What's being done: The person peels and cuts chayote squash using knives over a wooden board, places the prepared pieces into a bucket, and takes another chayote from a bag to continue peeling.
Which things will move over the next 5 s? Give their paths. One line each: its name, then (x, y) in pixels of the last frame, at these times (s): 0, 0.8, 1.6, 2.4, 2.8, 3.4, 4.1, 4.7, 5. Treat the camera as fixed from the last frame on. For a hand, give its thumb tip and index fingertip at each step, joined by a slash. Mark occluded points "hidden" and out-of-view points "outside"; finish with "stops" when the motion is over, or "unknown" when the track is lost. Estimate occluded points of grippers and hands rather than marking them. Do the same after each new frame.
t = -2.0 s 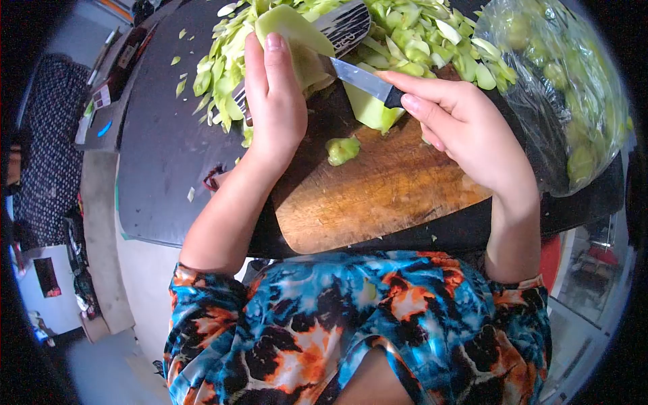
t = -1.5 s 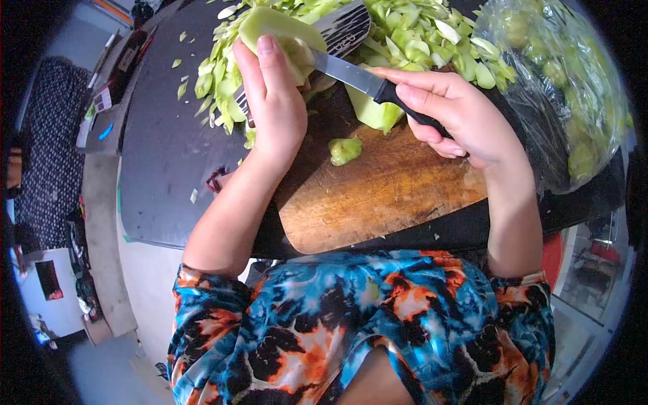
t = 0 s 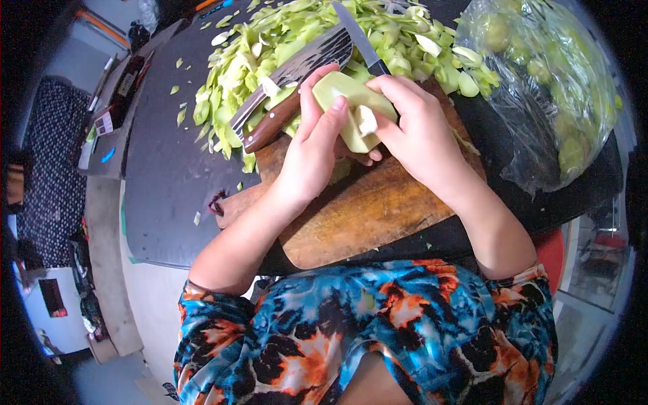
small black-handled knife: (371, 57) (374, 55) (541, 66) (591, 299) (588, 191) (484, 117) (401, 94) (444, 148) (452, 145)
peeled chayote half: (352, 107) (340, 88) (492, 91) hidden hidden hidden hidden hidden hidden
peeled chayote half: (363, 123) (363, 123) (363, 123) (363, 123) (363, 123) (395, 140) (376, 123) (359, 112) (368, 113)
white chayote seed piece: (366, 119) (341, 105) hidden (558, 281) hidden hidden hidden hidden hidden
left hand: (341, 97)/(336, 70) (351, 118)/(318, 57) (460, 90)/(465, 97) (561, 280)/(557, 273) outside (400, 167)/(391, 107) (401, 162)/(350, 89) (356, 137)/(363, 104) (378, 152)/(375, 108)
right hand: (367, 115)/(370, 91) (363, 112)/(366, 78) (485, 113)/(506, 92) (588, 298)/(589, 293) (578, 221)/(587, 197) (485, 152)/(485, 121) (397, 140)/(399, 116) (469, 173)/(476, 163) (476, 164)/(488, 161)

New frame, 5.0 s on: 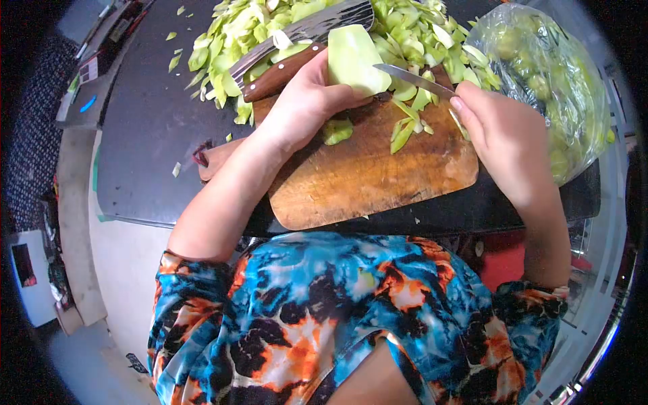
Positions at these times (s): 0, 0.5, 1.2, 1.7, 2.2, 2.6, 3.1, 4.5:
small black-handled knife: (435, 88) (421, 80) (374, 102) (398, 89) (443, 101) (448, 100) (431, 108) (384, 98)
peeled chayote half: (357, 61) (350, 59) (337, 55) (335, 55) (346, 62) (350, 63) (351, 68) (298, 48)
left hand: (365, 89)/(365, 55) (350, 70)/(357, 50) (292, 37)/(336, 38) (309, 36)/(343, 31) (314, 32)/(359, 39) (319, 33)/(350, 30) (322, 39)/(358, 41) (229, 24)/(301, 0)
right hand: (458, 106)/(469, 106) (446, 100)/(457, 98) (376, 116)/(404, 110) (419, 104)/(417, 129) (465, 102)/(477, 150) (465, 101)/(482, 144) (442, 107)/(462, 149) (400, 114)/(395, 146)

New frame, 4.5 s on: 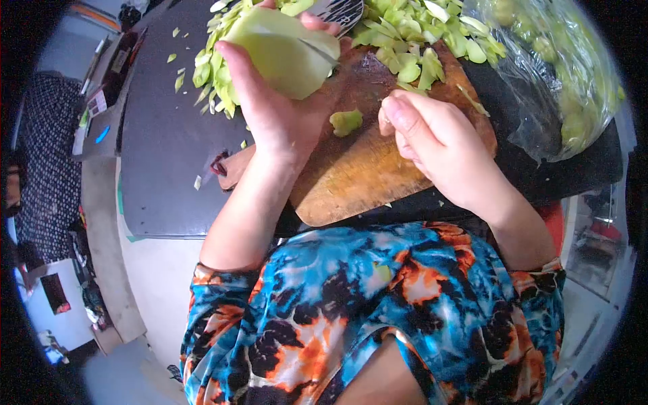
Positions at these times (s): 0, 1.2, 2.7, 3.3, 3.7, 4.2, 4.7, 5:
small black-handled knife: (370, 86) (357, 92) (403, 61) (396, 68) (395, 65) (383, 91) (379, 99) (371, 91)
peeled chayote half: (283, 53) (283, 65) (291, 61) (317, 69) (323, 73) (299, 61) (290, 63) (287, 63)
left hand: (203, 51)/(269, 8) (207, 57)/(269, 25) (227, 50)/(277, 24) (243, 54)/(288, 27) (251, 65)/(283, 31) (228, 48)/(276, 20) (211, 56)/(256, 17) (206, 65)/(250, 24)
right hand: (385, 100)/(393, 132) (367, 110)/(389, 107) (406, 86)/(399, 105) (364, 82)/(365, 87) (363, 82)/(361, 83) (396, 111)/(405, 117) (388, 115)/(399, 122) (377, 106)/(391, 112)

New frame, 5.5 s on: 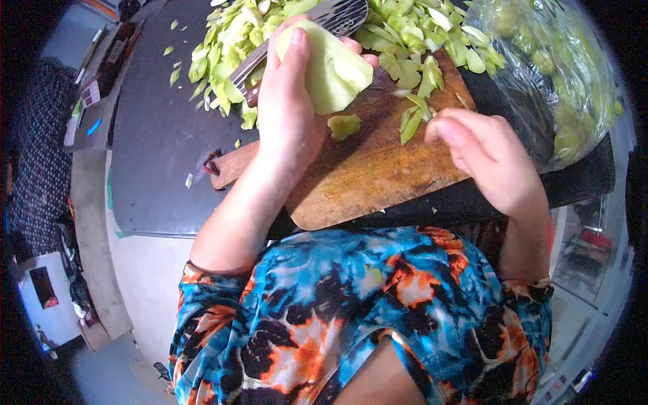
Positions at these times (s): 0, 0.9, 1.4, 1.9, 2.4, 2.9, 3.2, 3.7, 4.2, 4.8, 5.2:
small black-handled knife: (425, 108) (416, 99) (390, 119) (406, 96) (401, 60) (380, 56) (418, 43) (565, 237) (560, 224) (569, 174) (406, 72)
peeled chayote half: (332, 69) (345, 79) (310, 67) (338, 65) (337, 70) (363, 101) (381, 49) (554, 242) hidden hidden hidden
small green chayote scrap: (343, 127) (343, 127) (343, 127) (343, 127) (343, 127) (343, 127) (343, 127) hidden hidden (379, 121) hidden
left hand: (292, 35)/(313, 25) (313, 34)/(348, 28) (247, 43)/(287, 20) (299, 26)/(319, 19) (303, 40)/(327, 36) (335, 52)/(347, 46) (357, 52)/(335, 25) (398, 124)/(410, 103) (371, 96)/(379, 78) (365, 131)/(356, 110) (351, 165)/(358, 141)
right hand: (438, 124)/(443, 139) (437, 103)/(465, 136) (394, 105)/(397, 154) (421, 104)/(425, 122) (372, 86)/(372, 59) (354, 73)/(363, 67) (399, 54)/(389, 46) (562, 247)/(563, 233) (563, 235)/(561, 233) (575, 199)/(576, 174) (428, 81)/(412, 54)

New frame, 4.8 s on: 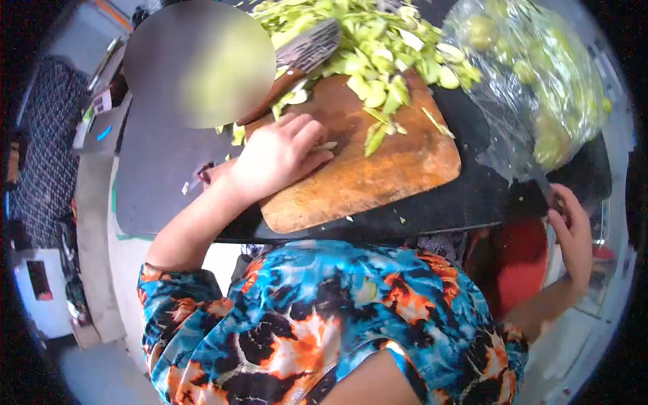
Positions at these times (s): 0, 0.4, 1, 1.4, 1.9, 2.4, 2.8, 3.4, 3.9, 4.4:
small black-handled knife: (547, 190) (367, 104) (378, 96) (396, 23) stops
patterned cleaver with wooden handle: (296, 59) (296, 59) (296, 59) (296, 59) (296, 59) (285, 50) (244, 38) (241, 23) (248, 15) (266, 14)
clear plastic bag of chayotes: (526, 81) (526, 81) (526, 81) (537, 91) (538, 82) (531, 67) stops
left hand: (322, 157)/(312, 139) (307, 186)/(310, 165) (307, 197)/(293, 186) (248, 7)/(238, 9) (260, 66)/(258, 43) (273, 80)/(260, 75) (229, 61)/(226, 63) (229, 58)/(228, 56) (238, 61)/(222, 48) (249, 62)/(236, 52)
right hand: (552, 215)/(554, 190) (372, 110)/(358, 86) (399, 101)/(393, 79) (500, 93)/(503, 101) (503, 30)/(508, 34) (478, 27)/(492, 25) (429, 78)/(439, 71) (469, 25)/(472, 22) (472, 16)/(488, 22) (481, 23)/(490, 34)

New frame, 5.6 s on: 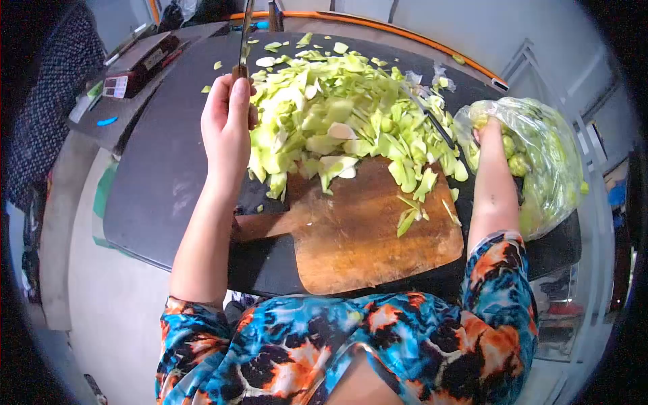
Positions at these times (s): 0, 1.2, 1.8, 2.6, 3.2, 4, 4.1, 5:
patterned cleaver with wooden handle: (244, 43) (412, 187) (413, 192) (395, 139) (402, 163) (396, 128) (411, 134) (394, 140)
whole green chayote: (482, 115) (413, 145) (407, 147) (430, 160) (418, 136) (435, 162) (423, 168) (413, 194)
left hand: (242, 80)/(252, 84) (389, 233)/(389, 205) (394, 237)/(390, 210) (379, 183)/(364, 165) (386, 207)/(373, 187) (378, 182)/(368, 166) (401, 212)/(381, 172) (353, 180)/(374, 153)
right hand: (492, 104)/(485, 101) (403, 177)/(419, 139) (398, 178)/(418, 138) (413, 176)/(438, 140) (401, 186)/(422, 142) (474, 157)/(430, 144) (467, 161)/(418, 149) (443, 171)/(397, 171)

